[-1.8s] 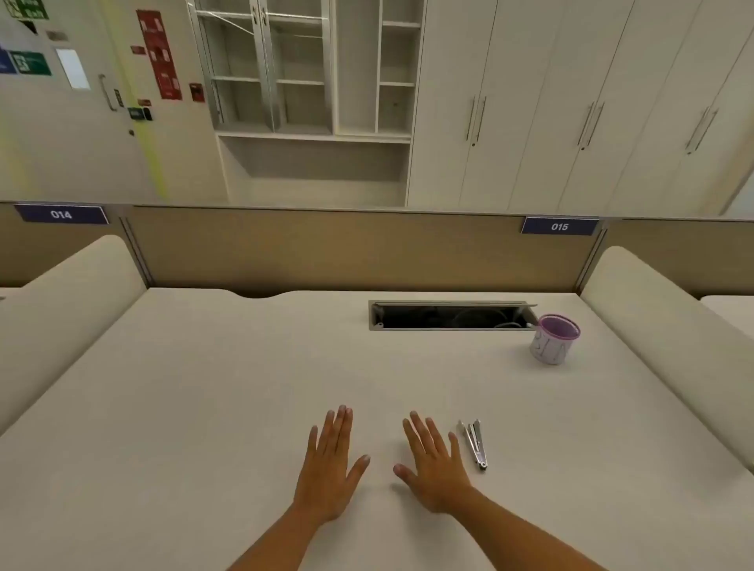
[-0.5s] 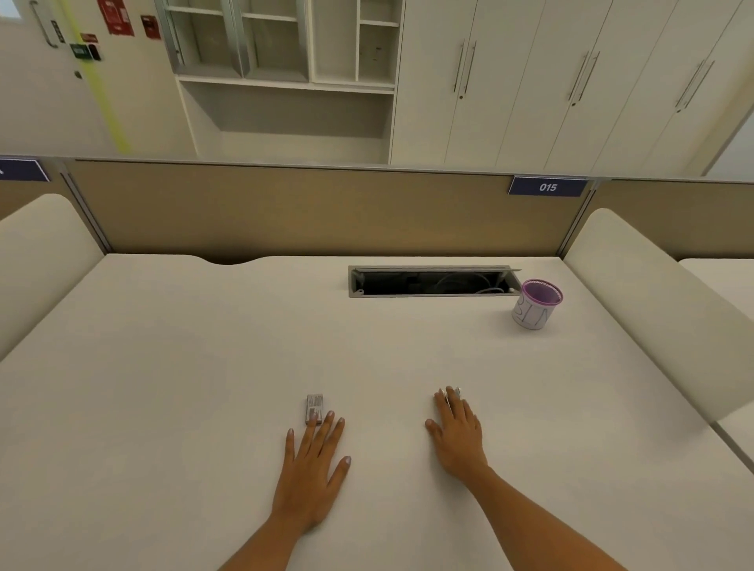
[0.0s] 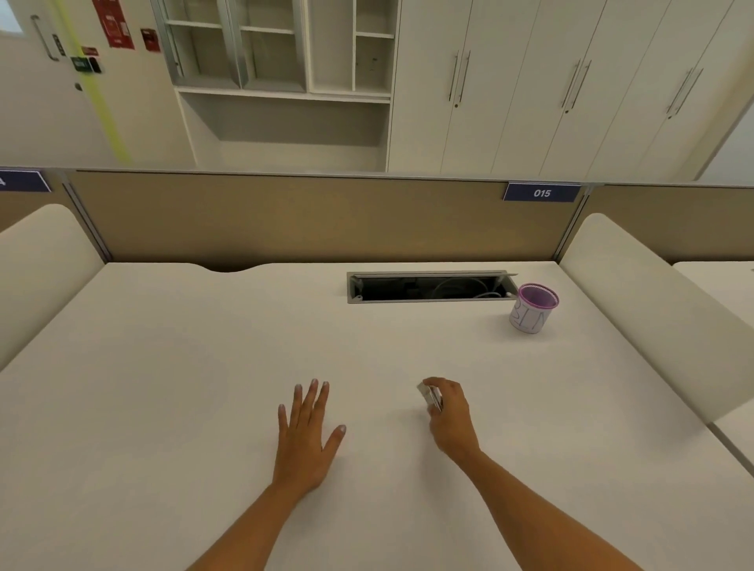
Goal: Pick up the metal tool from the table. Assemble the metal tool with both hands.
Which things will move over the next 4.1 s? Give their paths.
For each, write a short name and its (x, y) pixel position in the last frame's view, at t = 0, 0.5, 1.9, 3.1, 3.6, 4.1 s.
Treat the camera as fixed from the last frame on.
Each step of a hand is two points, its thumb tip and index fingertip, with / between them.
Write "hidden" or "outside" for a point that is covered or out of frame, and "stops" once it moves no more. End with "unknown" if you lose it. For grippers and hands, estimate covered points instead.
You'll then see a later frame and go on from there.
silver metal stapler: (431, 397) (369, 362) (378, 338) (398, 334) (396, 321) (401, 330)
left hand: (344, 422)/(323, 382) (350, 347)/(358, 343) (382, 342)/(377, 314) (406, 338)/(396, 318) (403, 329)/(387, 302) (380, 320)/(387, 318)
right hand: (438, 412)/(425, 386) (370, 353)/(378, 337) (379, 348)/(374, 322) (394, 330)/(376, 319) (382, 340)/(385, 314) (388, 336)/(387, 316)

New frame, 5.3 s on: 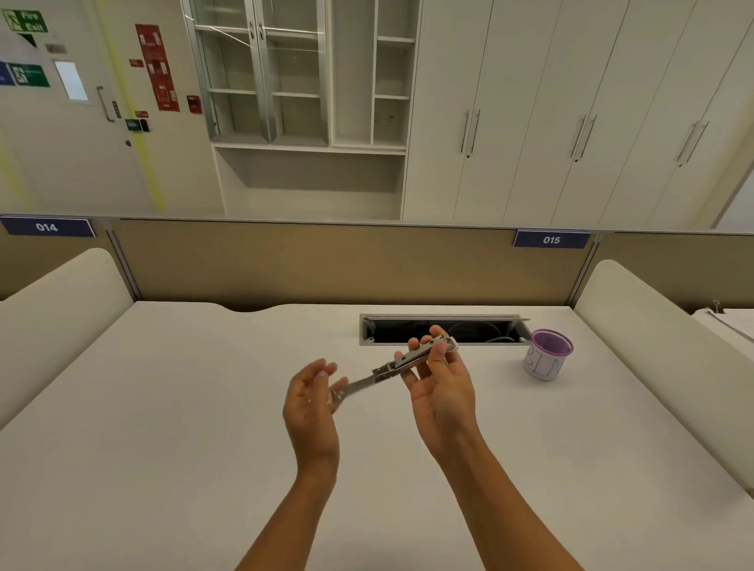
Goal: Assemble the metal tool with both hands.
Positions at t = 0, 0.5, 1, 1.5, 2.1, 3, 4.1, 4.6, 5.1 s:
silver metal stapler: (389, 371) (379, 387) (380, 386) (366, 383) (370, 390) (355, 376) (382, 403) (384, 417) (366, 428)
left hand: (320, 374)/(331, 363) (379, 369)/(394, 389) (382, 371)/(382, 369) (360, 354)/(374, 334) (329, 369)/(362, 368) (293, 371)/(329, 360) (376, 391)/(381, 424) (380, 401)/(393, 410) (381, 402)/(391, 416)
right hand: (434, 342)/(425, 328) (398, 336)/(391, 318) (382, 335)/(386, 325) (365, 358)/(357, 348) (394, 361)/(380, 353) (406, 360)/(404, 349) (390, 381)/(384, 372) (413, 379)/(407, 371) (406, 378)/(401, 367)

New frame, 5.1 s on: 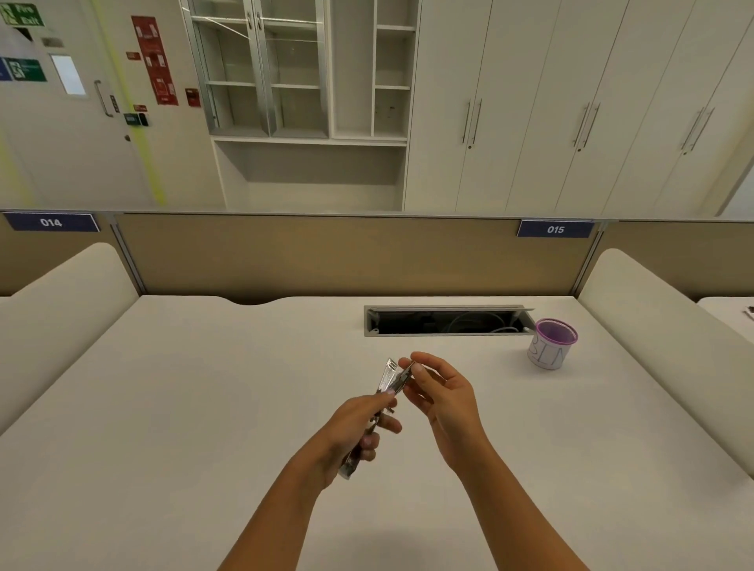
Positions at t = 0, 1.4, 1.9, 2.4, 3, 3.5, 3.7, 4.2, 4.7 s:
silver metal stapler: (375, 416) (376, 420) (370, 425) (370, 423) (366, 424) (361, 424) (359, 427) stops
left hand: (390, 390)/(399, 404) (391, 402)/(403, 411) (380, 397)/(403, 402) (383, 398)/(401, 406) (382, 398)/(398, 404) (378, 398)/(392, 406) (376, 403)/(393, 404) (377, 406)/(390, 414) (372, 404)/(387, 413)
right hand: (414, 366)/(409, 355) (422, 380)/(389, 381) (398, 382)/(399, 364) (389, 382)/(393, 371) (384, 387)/(386, 377) (383, 385)/(383, 382) (386, 386)/(390, 378) (386, 385)/(385, 376) (385, 391)/(378, 381)

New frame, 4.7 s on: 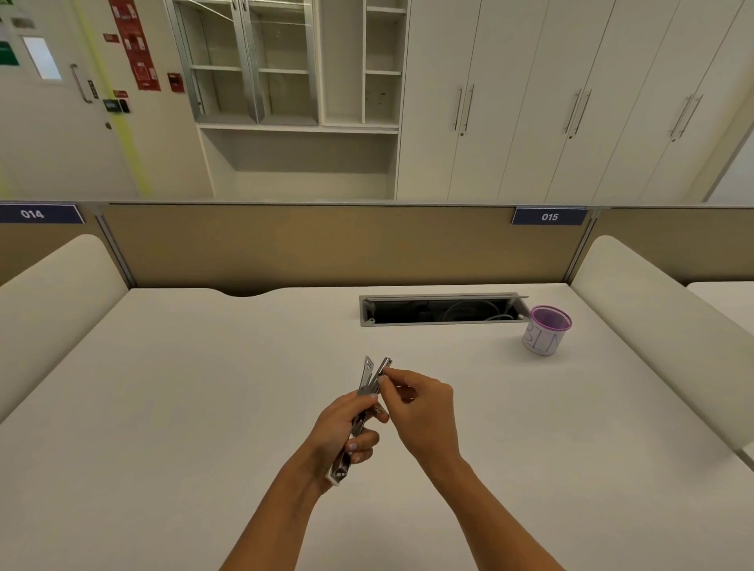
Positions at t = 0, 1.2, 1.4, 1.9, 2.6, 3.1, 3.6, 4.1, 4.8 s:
silver metal stapler: (357, 420) (354, 426) (355, 428) (360, 426) (370, 401) (413, 414) (368, 414) (362, 418) (363, 424)
left hand: (373, 393)/(389, 402) (372, 399)/(383, 411) (372, 401)/(385, 409) (376, 399)/(389, 407) (381, 397)/(388, 384) (414, 427)/(415, 384) (385, 394)/(392, 409) (374, 383)/(395, 400) (380, 390)/(387, 412)
right hand: (386, 380)/(379, 370) (378, 385)/(378, 376) (379, 384)/(380, 380) (389, 384)/(388, 380) (395, 389)/(383, 385) (434, 390)/(385, 384) (432, 372)/(398, 371) (383, 380)/(387, 359) (383, 384)/(383, 379)

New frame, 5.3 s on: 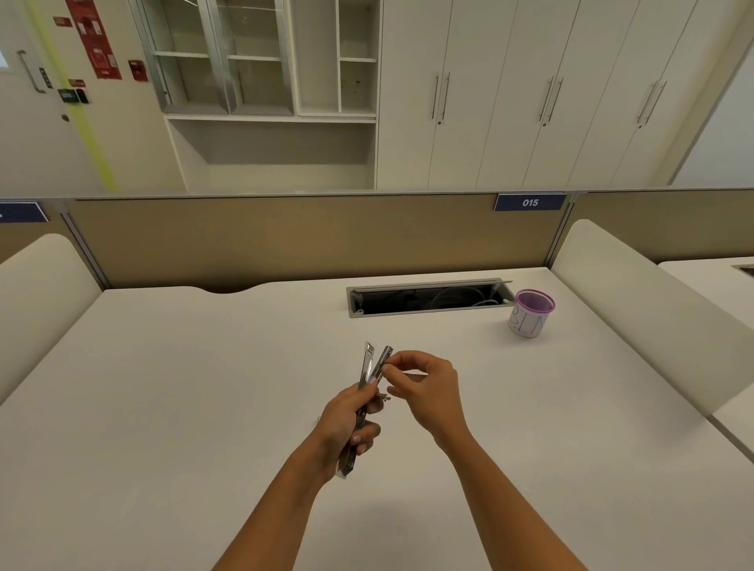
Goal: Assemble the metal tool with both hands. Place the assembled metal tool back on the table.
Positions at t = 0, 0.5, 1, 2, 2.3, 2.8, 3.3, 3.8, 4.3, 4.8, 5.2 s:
silver metal stapler: (360, 411) (379, 382) (408, 367) (422, 368) (427, 369) (413, 382) (407, 408) (408, 425) (403, 417) (412, 427) (412, 427)
small staple box: (325, 429) (325, 429) (325, 429) (325, 429) (325, 429) (325, 429) (325, 429) (325, 429) (327, 439) (330, 450) (343, 472)
left hand: (376, 377)/(383, 400) (391, 352)/(399, 370) (423, 343)/(427, 353) (440, 341)/(441, 352) (431, 335)/(447, 352) (415, 356)/(428, 366) (406, 392)/(413, 397) (413, 412)/(392, 412) (350, 425)/(341, 406) (325, 472)/(328, 436) (334, 477)/(348, 458)
right hand: (387, 368)/(385, 366) (433, 343)/(433, 341) (498, 301)/(497, 298) (541, 293)/(542, 288) (512, 288)/(510, 284) (431, 349)/(426, 343) (417, 430)/(421, 404) (433, 443)/(427, 431) (410, 441)/(403, 425) (361, 456)/(348, 436) (362, 464)/(347, 442)

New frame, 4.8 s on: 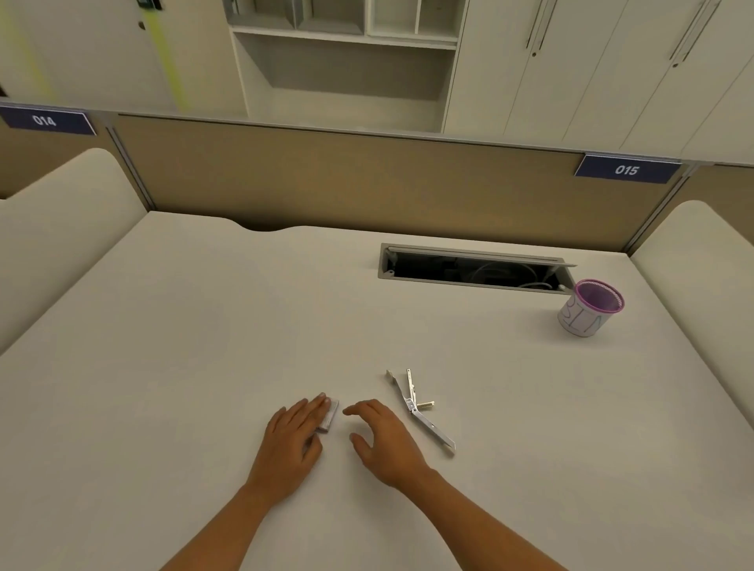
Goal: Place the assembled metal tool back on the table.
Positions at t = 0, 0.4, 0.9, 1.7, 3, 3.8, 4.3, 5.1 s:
silver metal stapler: (417, 411) (417, 411) (417, 411) (417, 411) (417, 411) (417, 411) (417, 411) (406, 395)
small staple box: (326, 414) (334, 440) (339, 445) (339, 445) (343, 441) (340, 441) (337, 443) (320, 387)
left hand: (315, 437)/(326, 401) (322, 445)/(339, 430) (322, 450)/(337, 437) (322, 453)/(337, 441) (323, 451)/(338, 439) (332, 463)/(341, 437) (336, 458)/(341, 434) (323, 413)/(317, 381)
right hand: (353, 432)/(344, 408) (354, 438)/(343, 412) (360, 428)/(351, 421) (357, 428)/(361, 430) (373, 422)/(365, 415) (361, 430)/(355, 427) (355, 435)/(347, 434) (400, 404)/(402, 400)

